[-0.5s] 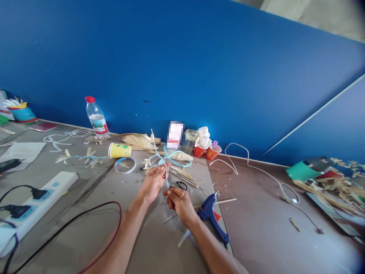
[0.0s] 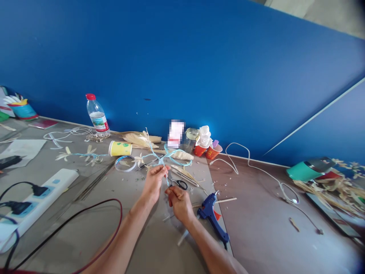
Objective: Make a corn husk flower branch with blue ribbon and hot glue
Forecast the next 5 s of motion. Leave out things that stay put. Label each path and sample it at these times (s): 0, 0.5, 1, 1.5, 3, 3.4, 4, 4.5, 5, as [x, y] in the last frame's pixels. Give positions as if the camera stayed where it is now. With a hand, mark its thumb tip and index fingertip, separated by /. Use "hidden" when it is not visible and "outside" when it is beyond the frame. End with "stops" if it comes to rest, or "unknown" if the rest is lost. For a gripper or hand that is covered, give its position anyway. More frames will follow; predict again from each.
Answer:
corn husk flower branch with blue ribbon: [161, 161] [160, 161] [159, 160] [160, 159] [174, 164] stops
blue hot glue gun: [209, 208] [209, 208] [209, 208] [208, 208] [219, 185] [202, 188] [197, 193] stops
left hand: [168, 168]/[166, 174] [166, 166]/[165, 168] [166, 166]/[166, 171] [168, 167]/[168, 169] [178, 178]/[180, 181] [178, 176]/[180, 180] [180, 177]/[177, 185] stops
right hand: [168, 190]/[167, 199] [165, 191]/[164, 199] [171, 191]/[169, 185] [215, 216]/[214, 205] [216, 192]/[210, 183] [194, 193]/[191, 192] [188, 198]/[189, 204] stops

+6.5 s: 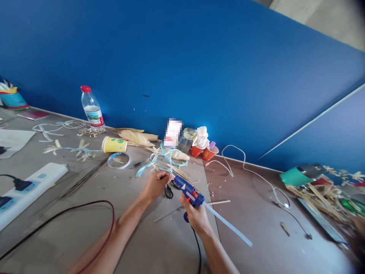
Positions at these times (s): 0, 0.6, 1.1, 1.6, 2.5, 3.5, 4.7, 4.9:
blue hot glue gun: [190, 193] [191, 192] [193, 190] [194, 188] stops
right hand: [180, 196]/[183, 207] [181, 196]/[182, 204] [185, 194]/[187, 203] [188, 192]/[188, 201] [192, 192]/[188, 199] [189, 192]/[188, 197] stops

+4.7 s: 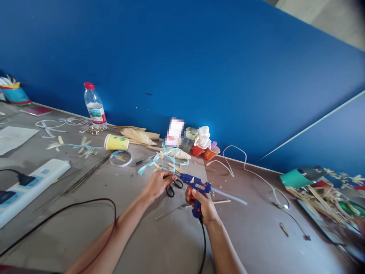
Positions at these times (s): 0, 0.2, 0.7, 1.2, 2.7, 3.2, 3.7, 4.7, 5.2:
corn husk flower branch with blue ribbon: [173, 164] [173, 165] [172, 163] [170, 162] [185, 169] [185, 169] [185, 169] [181, 170] [181, 171]
blue hot glue gun: [197, 185] [197, 185] [203, 183] [199, 191] [205, 195] stops
left hand: [177, 176]/[173, 184] [176, 177]/[175, 182] [176, 175]/[174, 182] [174, 174]/[171, 182] [180, 179]/[180, 181] [179, 180]/[180, 181] [179, 180]/[181, 182] [177, 180]/[182, 177] [183, 184]/[184, 176]
right hand: [192, 189]/[190, 195] [192, 189]/[190, 194] [195, 185]/[195, 188] [199, 199]/[202, 196] [183, 172]/[185, 177] [180, 172]/[183, 178] [181, 171]/[185, 179] stops

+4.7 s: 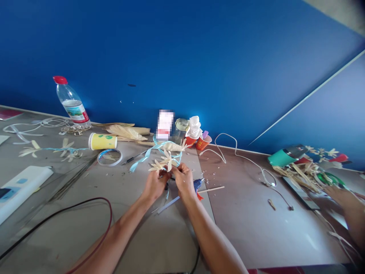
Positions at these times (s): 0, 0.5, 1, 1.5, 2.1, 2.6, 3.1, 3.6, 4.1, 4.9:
right hand: [172, 165]/[177, 172] [174, 165]/[179, 172] [172, 164]/[173, 172] [169, 169]/[168, 169] [172, 168]/[170, 171] [176, 166]/[174, 167] [175, 168]/[174, 167] [174, 171]/[172, 167] [170, 172]/[170, 171] [173, 170]/[169, 174]

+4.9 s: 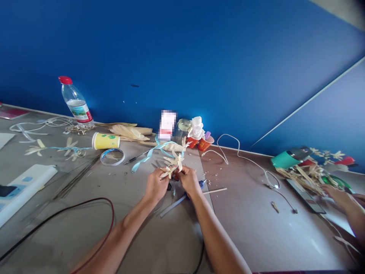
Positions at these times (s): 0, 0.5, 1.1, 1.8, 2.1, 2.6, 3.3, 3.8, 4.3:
left hand: [171, 173]/[174, 172] [171, 171]/[173, 170] [171, 171]/[173, 171] [170, 171]/[172, 171] [170, 171]/[172, 171] [171, 170]/[171, 172] [168, 165]/[166, 165] [170, 168]/[170, 166] [167, 167]/[167, 168]
right hand: [175, 170]/[172, 174] [175, 170]/[174, 173] [175, 170]/[174, 172] [175, 170]/[173, 172] [174, 170]/[173, 172] [174, 170]/[172, 172] [174, 166]/[171, 168] [171, 171]/[171, 173] [178, 166]/[179, 168]

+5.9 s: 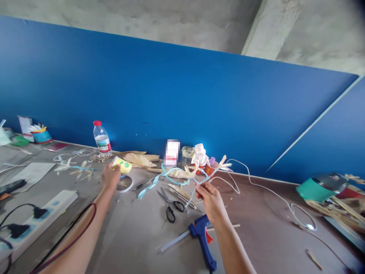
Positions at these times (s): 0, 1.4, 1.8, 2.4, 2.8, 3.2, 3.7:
corn husk flower branch with blue ribbon: [204, 179] [190, 174] [191, 178] [186, 173] [184, 172] [191, 179] [191, 184]
yellow paper cup: [122, 165] [159, 189] stops
corn husk flower branch with blue ribbon: [80, 168] [148, 164] stops
left hand: [122, 163]/[121, 163] [156, 194]/[154, 194] [155, 194]/[153, 194] [156, 194]/[156, 192] [156, 195]/[156, 194] [156, 192]/[156, 194] [156, 188]/[156, 194]
right hand: [196, 185]/[198, 190] [176, 173]/[174, 174] [178, 175]/[176, 176] [171, 180]/[169, 181] [173, 177]/[173, 179] [172, 182]/[169, 185] [171, 185]/[168, 187]

